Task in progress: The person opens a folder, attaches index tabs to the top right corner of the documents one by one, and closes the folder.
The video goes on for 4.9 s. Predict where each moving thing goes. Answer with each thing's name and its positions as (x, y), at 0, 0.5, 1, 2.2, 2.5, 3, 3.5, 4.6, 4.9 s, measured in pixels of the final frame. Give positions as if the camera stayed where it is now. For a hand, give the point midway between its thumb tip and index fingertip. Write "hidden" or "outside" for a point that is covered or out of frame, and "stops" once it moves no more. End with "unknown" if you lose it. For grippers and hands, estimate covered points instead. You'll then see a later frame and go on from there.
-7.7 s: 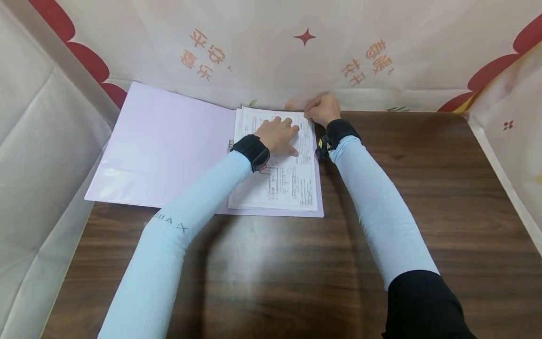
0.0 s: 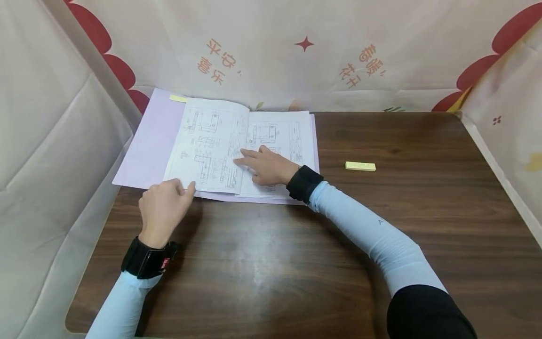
left hand: (198, 193) (251, 193) (254, 195) (253, 196) (253, 197) (253, 197) (253, 196) (293, 177) (310, 178)
right hand: (251, 167) (251, 168) (245, 164) (247, 127) (250, 118) (251, 130) (264, 163) (361, 167) (362, 167)

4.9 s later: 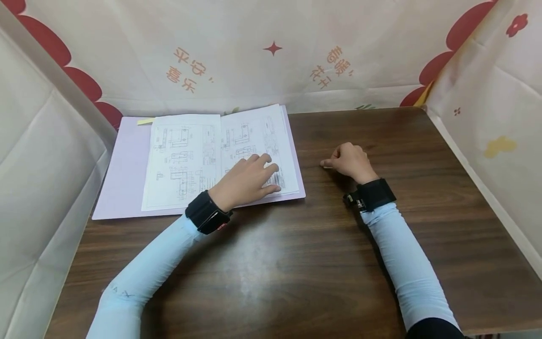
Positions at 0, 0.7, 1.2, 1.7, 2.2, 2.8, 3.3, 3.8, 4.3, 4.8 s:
yellow index tab: hidden (331, 162) (336, 161) (344, 160) (352, 155) (356, 161) (368, 158) (367, 151) (363, 147) (338, 138)
left hand: (287, 180) (337, 175) (339, 176) (340, 177) (340, 178) (341, 177) (342, 177) (342, 176) (337, 164) (279, 153)
right hand: (338, 165) (343, 158) (347, 157) (354, 156) (357, 158) (371, 158) (381, 155) (377, 154) (374, 148) (342, 136)

